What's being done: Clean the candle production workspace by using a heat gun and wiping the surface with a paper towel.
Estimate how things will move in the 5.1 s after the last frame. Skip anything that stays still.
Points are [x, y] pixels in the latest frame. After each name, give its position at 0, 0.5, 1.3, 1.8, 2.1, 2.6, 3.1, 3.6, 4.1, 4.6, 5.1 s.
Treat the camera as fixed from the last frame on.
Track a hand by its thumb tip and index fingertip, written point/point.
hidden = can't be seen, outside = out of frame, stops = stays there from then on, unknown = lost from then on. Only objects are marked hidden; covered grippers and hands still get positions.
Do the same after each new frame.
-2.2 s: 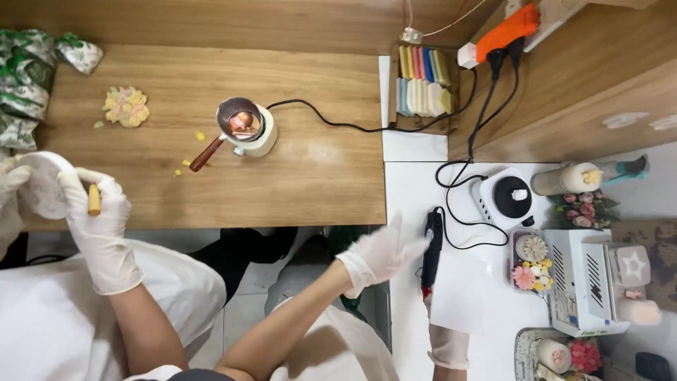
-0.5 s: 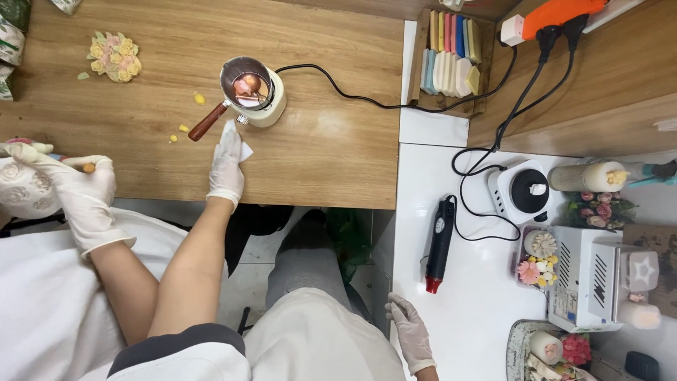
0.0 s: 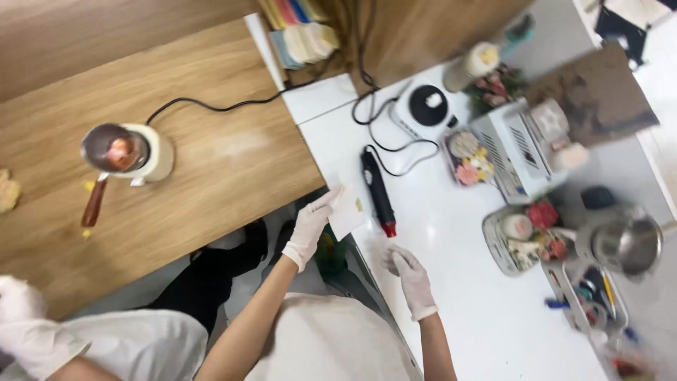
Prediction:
white paper towel: [350, 210] [457, 242] [522, 256] [503, 313] [464, 364] [467, 367] [477, 368] [477, 361] [473, 362] [468, 359] [474, 344]
black heat gun with red nozzle: [378, 192] [378, 192] [378, 192] [378, 192] [384, 192] [393, 172] [381, 177] [422, 151] [428, 156] [423, 169] [416, 173]
left hand: [333, 212]/[343, 194] [449, 240]/[440, 195] [506, 273]/[525, 260] [438, 178]/[412, 169] [432, 163]/[412, 161] [456, 153]/[443, 141] [453, 152]/[433, 146] [488, 137]/[466, 131] [497, 143]/[484, 140] [498, 162]/[487, 160] [492, 167]/[478, 164]
right hand: [398, 257]/[389, 249] [461, 268]/[445, 257] [531, 273]/[505, 253] [502, 321]/[499, 318] [466, 368]/[466, 366] [470, 372]/[470, 369] [479, 373]/[480, 372] [479, 365]/[479, 362] [475, 366]/[476, 364] [470, 362]/[470, 360] [474, 346]/[473, 343]

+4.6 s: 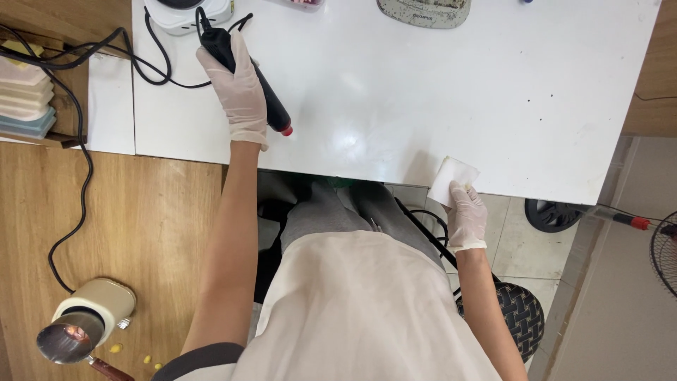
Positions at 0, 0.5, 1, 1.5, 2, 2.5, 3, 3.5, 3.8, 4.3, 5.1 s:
white paper towel: [453, 181] [443, 169] [299, 117] [381, 202] [435, 196] [439, 190] [326, 150] [400, 155] [315, 147] [462, 147] [554, 178]
black heat gun with red nozzle: [250, 81] [249, 93] [195, 97] [197, 94] [317, 116] [338, 117] [314, 110] [313, 114] [294, 118] [304, 115] [327, 116]
left hand: [240, 37]/[237, 42] [246, 50]/[238, 58] [172, 57]/[168, 59] [150, 74]/[152, 68] [282, 84]/[290, 90] [311, 86]/[314, 92] [269, 82]/[282, 90] [258, 92]/[276, 99] [236, 95]/[257, 103] [260, 93]/[273, 99] [295, 91]/[295, 89]
right hand: [454, 184]/[455, 178] [444, 173]/[443, 168] [324, 134]/[292, 109] [393, 210]/[378, 195] [446, 208]/[434, 189] [447, 198]/[439, 181] [344, 166]/[330, 141] [403, 180]/[401, 146] [331, 163]/[316, 139] [458, 164]/[469, 138] [580, 186]/[554, 139]

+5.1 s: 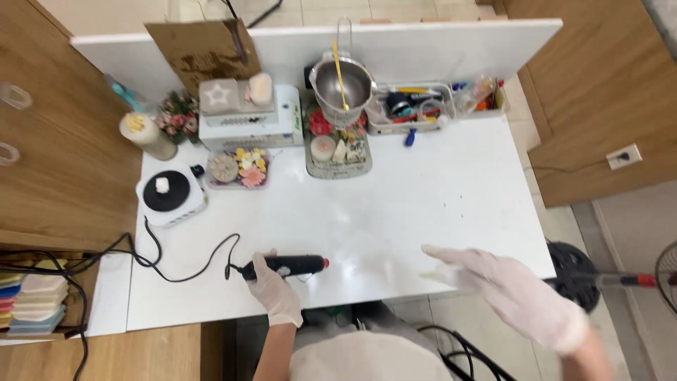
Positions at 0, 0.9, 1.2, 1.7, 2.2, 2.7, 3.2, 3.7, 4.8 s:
white paper towel: [442, 276] [410, 294] [399, 300] [412, 281] [416, 286] [436, 299] [431, 295] [418, 275] [407, 266]
black heat gun with red nozzle: [286, 266] [266, 262] [269, 267] [258, 269] [255, 269] [276, 275] [303, 276] [315, 272] [253, 291]
left hand: [256, 255]/[259, 252] [235, 249]/[242, 249] [235, 257]/[243, 255] [224, 256]/[236, 257] [219, 263]/[233, 260] [237, 267]/[251, 267] [274, 265]/[286, 267] [293, 258]/[303, 260] [200, 293]/[221, 288]
right hand: [462, 278]/[430, 246] [516, 380]/[451, 346] [429, 286]/[400, 280] [417, 276]/[409, 277] [424, 285]/[418, 284] [442, 296]/[438, 293] [439, 293]/[435, 290] [423, 287]/[421, 271] [409, 283]/[403, 257]

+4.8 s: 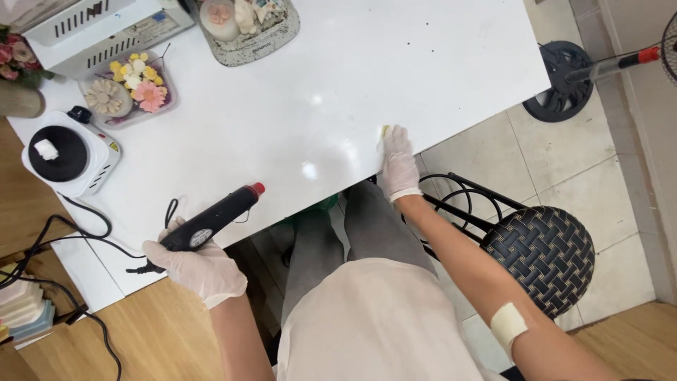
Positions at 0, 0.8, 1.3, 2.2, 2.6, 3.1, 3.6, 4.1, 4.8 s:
white paper towel: [386, 138] [414, 120] [415, 122] [404, 138] [395, 144] [390, 142] [391, 140] [393, 143] [396, 138]
black heat gun with red nozzle: [209, 223] [209, 215] [277, 168] [286, 123] [287, 122] [301, 116] [310, 111] [310, 100] [321, 124]
left hand: [141, 249]/[169, 231] [146, 246]/[171, 230] [226, 175]/[243, 168] [264, 108]/[269, 106] [274, 109]/[277, 110] [288, 101]/[291, 102] [291, 92]/[295, 93] [280, 79]/[293, 79] [291, 106]/[301, 106]
right hand: [391, 156]/[379, 128] [426, 134]/[416, 109] [424, 140]/[419, 114] [409, 151]/[405, 133] [397, 151]/[401, 137] [392, 152]/[395, 136] [395, 154]/[397, 131] stops

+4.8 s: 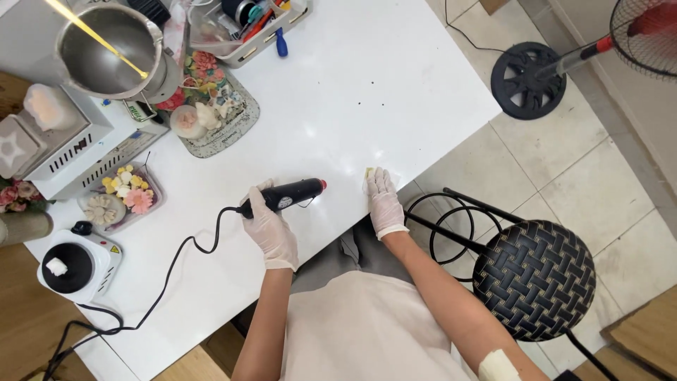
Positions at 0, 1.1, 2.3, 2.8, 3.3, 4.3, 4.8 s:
white paper towel: [370, 179] [355, 166] [300, 184] [227, 249] [255, 218] [294, 154] [331, 178]
black heat gun with red nozzle: [284, 197] [188, 263] [152, 281] [141, 263] [130, 265] [137, 248] [198, 211]
left hand: [252, 190]/[262, 186] [137, 288]/[157, 271] [94, 313]/[119, 291] [83, 293]/[107, 273] [76, 297]/[101, 275] [75, 280]/[99, 262] [152, 221]/[170, 213]
right hand: [376, 195]/[371, 174] [358, 187]/[352, 167] [318, 206]/[305, 184] [257, 243]/[228, 235] [277, 227]/[251, 220] [312, 170]/[283, 153] [347, 188]/[329, 167]

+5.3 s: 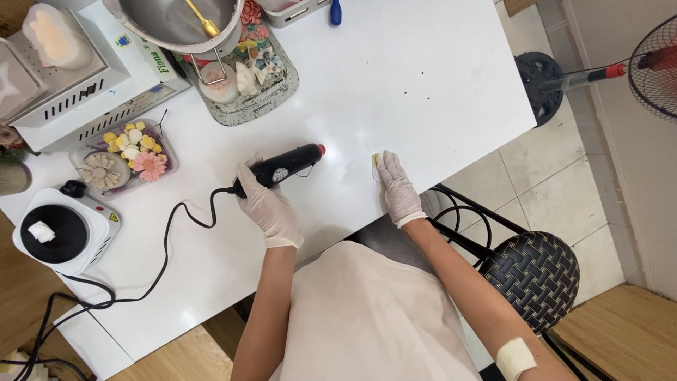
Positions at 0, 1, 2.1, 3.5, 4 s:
white paper towel: [377, 165] [377, 168] [280, 177] [394, 159] [258, 190]
black heat gun with red nozzle: [279, 168] [287, 159] [250, 172] [225, 203] [211, 220]
left hand: [239, 168]/[251, 161] [245, 158]/[260, 152] [199, 178]/[219, 166] [169, 221]/[192, 204] [144, 254]/[171, 230]
right hand: [393, 184]/[377, 157] [392, 190]/[378, 162] [305, 183]/[284, 168] [405, 181]/[386, 158] [275, 195]/[254, 187]

